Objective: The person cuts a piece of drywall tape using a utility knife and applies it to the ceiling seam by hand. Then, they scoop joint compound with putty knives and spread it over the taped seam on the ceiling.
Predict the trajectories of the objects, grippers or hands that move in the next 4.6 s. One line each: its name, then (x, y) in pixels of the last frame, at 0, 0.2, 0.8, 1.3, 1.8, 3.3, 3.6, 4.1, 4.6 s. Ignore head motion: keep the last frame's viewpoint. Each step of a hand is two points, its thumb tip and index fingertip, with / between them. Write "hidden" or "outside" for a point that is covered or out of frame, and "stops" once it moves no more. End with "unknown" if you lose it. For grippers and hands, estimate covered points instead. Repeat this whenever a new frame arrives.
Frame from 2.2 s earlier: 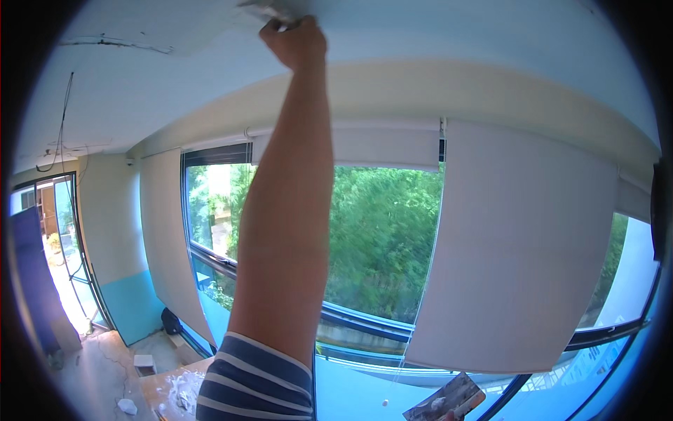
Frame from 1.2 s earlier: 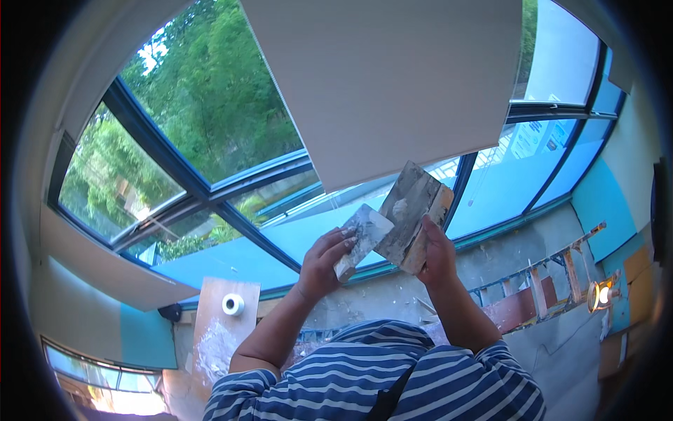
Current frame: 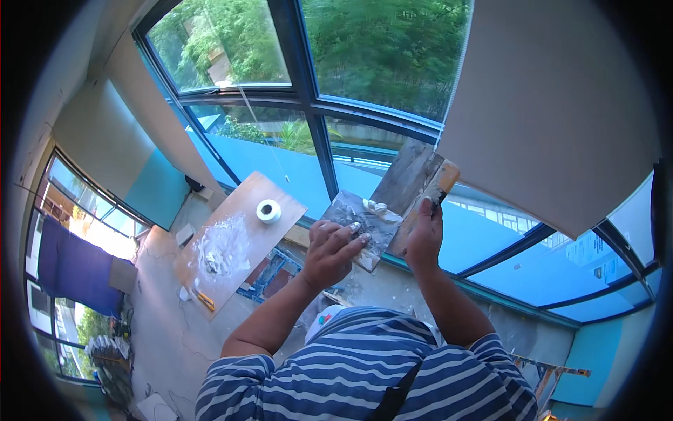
small metal putty knife: (363, 226) (334, 203) (265, 217) (211, 267) (211, 265) (240, 256) (240, 253) (261, 229) (323, 210)
wide putty knife with wooden grip: (419, 195) (375, 200) (301, 228) (296, 210) (302, 240) (256, 256) (257, 249) (292, 218) (397, 218)
left hand: (354, 248)/(364, 238) (325, 228)/(338, 212) (252, 204)/(255, 205) (211, 276)/(207, 271) (211, 274)/(212, 271) (238, 263)/(236, 263) (236, 262)/(235, 254) (254, 247)/(259, 225) (319, 228)/(326, 214)
right hand: (429, 199)/(421, 194) (385, 200)/(377, 199) (307, 210)/(300, 217) (306, 201)/(299, 207) (305, 231)/(307, 233) (255, 258)/(262, 257) (257, 244)/(259, 247) (300, 212)/(296, 214) (416, 220)/(405, 213)

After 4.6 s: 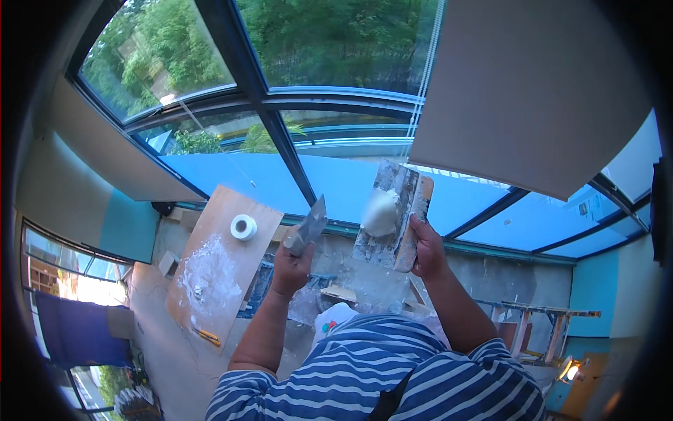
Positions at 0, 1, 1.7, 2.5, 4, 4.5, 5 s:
small metal putty knife: (308, 226) (433, 226) (447, 253) (469, 235) hidden hidden hidden
wide putty knife with wooden grip: (392, 216) (497, 243) (489, 271) (500, 251) (471, 222) (464, 225) (452, 232)
left hand: (309, 247)/(312, 230) (419, 237)/(422, 222) (455, 234)/(446, 234) (459, 236)/(452, 214) unknown
right hand: (414, 216)/(399, 208) (514, 249)/(500, 240) (506, 270)/(493, 262) (499, 265)/(500, 249) (489, 234)/(478, 216) (482, 233)/(469, 218) (473, 236)/(457, 223)

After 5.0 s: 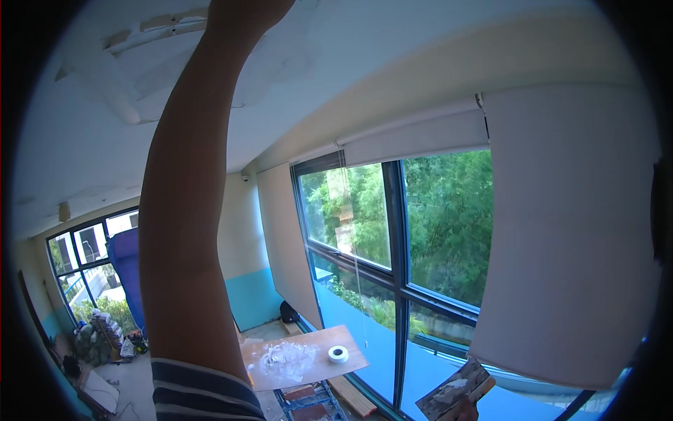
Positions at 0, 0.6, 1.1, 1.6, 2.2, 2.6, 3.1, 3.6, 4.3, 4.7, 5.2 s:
small metal putty knife: (288, 24) (283, 9) (299, 38) (381, 218) (437, 388) (422, 386) (474, 388) (463, 322) outside (260, 6) outside
wide putty knife with wooden grip: (455, 392) (462, 397) (458, 394) (461, 400) (445, 407) (461, 404) (511, 406) (503, 395) (492, 394) (495, 397) (480, 399)
left hand: outside (267, 8)/(240, 4) (278, 38)/(280, 32) outside (434, 373)/(432, 378) (425, 377)/(419, 374) (465, 388)/(463, 371) (451, 328)/(440, 314) outside (254, 15)/(235, 10) outside
right hand: (469, 398)/(464, 390) (473, 408)/(470, 400) (471, 405)/(468, 398) (471, 407)/(465, 400) (461, 403)/(450, 396) (477, 407)/(474, 400) (501, 416)/(512, 406) (503, 406)/(516, 394) (499, 403)/(509, 392) (501, 405)/(511, 393) (485, 407)/(492, 396)

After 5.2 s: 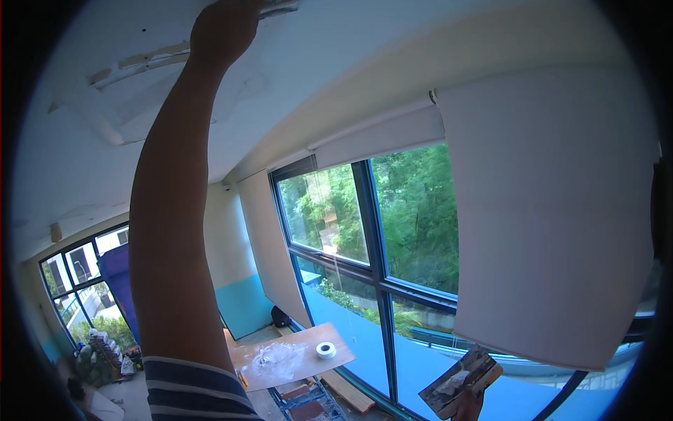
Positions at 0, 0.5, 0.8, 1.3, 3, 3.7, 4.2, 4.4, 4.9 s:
small metal putty knife: (273, 7) (271, 10) (258, 25) (218, 28) (458, 384) (497, 393) (478, 415) (460, 406) (449, 385)
wide putty knife with wooden grip: (461, 383) (457, 383) (461, 384) (462, 387) (475, 405) outside outside outside outside
left hand: (256, 11)/(254, 1) outside (252, 30)/(228, 28) (203, 38)/(191, 30) (468, 370)/(464, 375) (478, 398)/(487, 389) outside/(474, 413) (447, 408)/(456, 402) (446, 379)/(451, 374)
right hand: (467, 391)/(473, 381) (463, 390)/(470, 379) (468, 391)/(474, 381) (468, 396)/(473, 386) (489, 405)/(484, 401) outside outside outside outside

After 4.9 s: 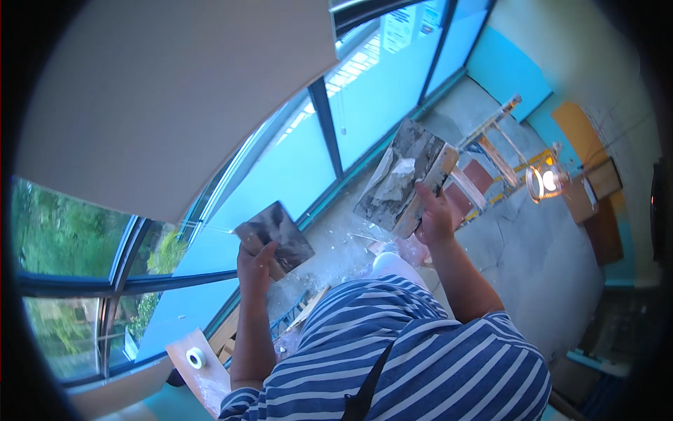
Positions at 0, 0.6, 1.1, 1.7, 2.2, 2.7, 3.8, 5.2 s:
small metal putty knife: (276, 240) (307, 202) (209, 199) hidden hidden hidden hidden (220, 231)
wide putty knife with wooden grip: (406, 179) (350, 155) (311, 140) (300, 152) (292, 167) (279, 196) (298, 188) (301, 195)
left hand: (266, 243)/(259, 233) (304, 213)/(281, 206) (222, 223)/(199, 231) unknown
right hand: (421, 183)/(416, 169) (360, 175)/(351, 152) (332, 146)/(317, 126) (320, 144)/(304, 136) (311, 160)/(296, 151) (298, 184)/(282, 175) (316, 178)/(299, 169) (313, 187)/(300, 192)

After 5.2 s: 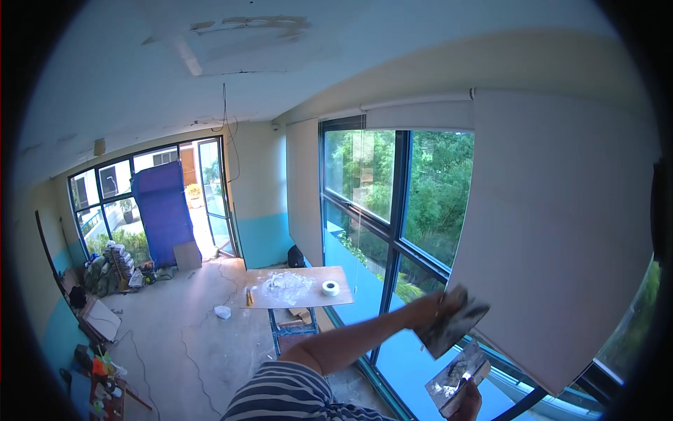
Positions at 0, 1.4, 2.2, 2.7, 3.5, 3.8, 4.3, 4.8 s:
small metal putty knife: (454, 322) (446, 398) (449, 378) (473, 379) outside outside outside outside
wide putty knife with wooden grip: (459, 379) (475, 399) (483, 409) (506, 396) (488, 379) (489, 382) (488, 392) (478, 388)
left hand: (455, 304)/(446, 300) (421, 410)/(437, 398) (440, 383)/(445, 372) (470, 379)/(469, 367) outside outside outside outside
right hand: (463, 385)/(460, 380) (483, 399)/(473, 393) (492, 413)/(492, 408) (495, 409)/(507, 398) (496, 388)/(500, 379) (497, 390)/(501, 382) (495, 398)/(499, 391) (486, 395)/(488, 388)

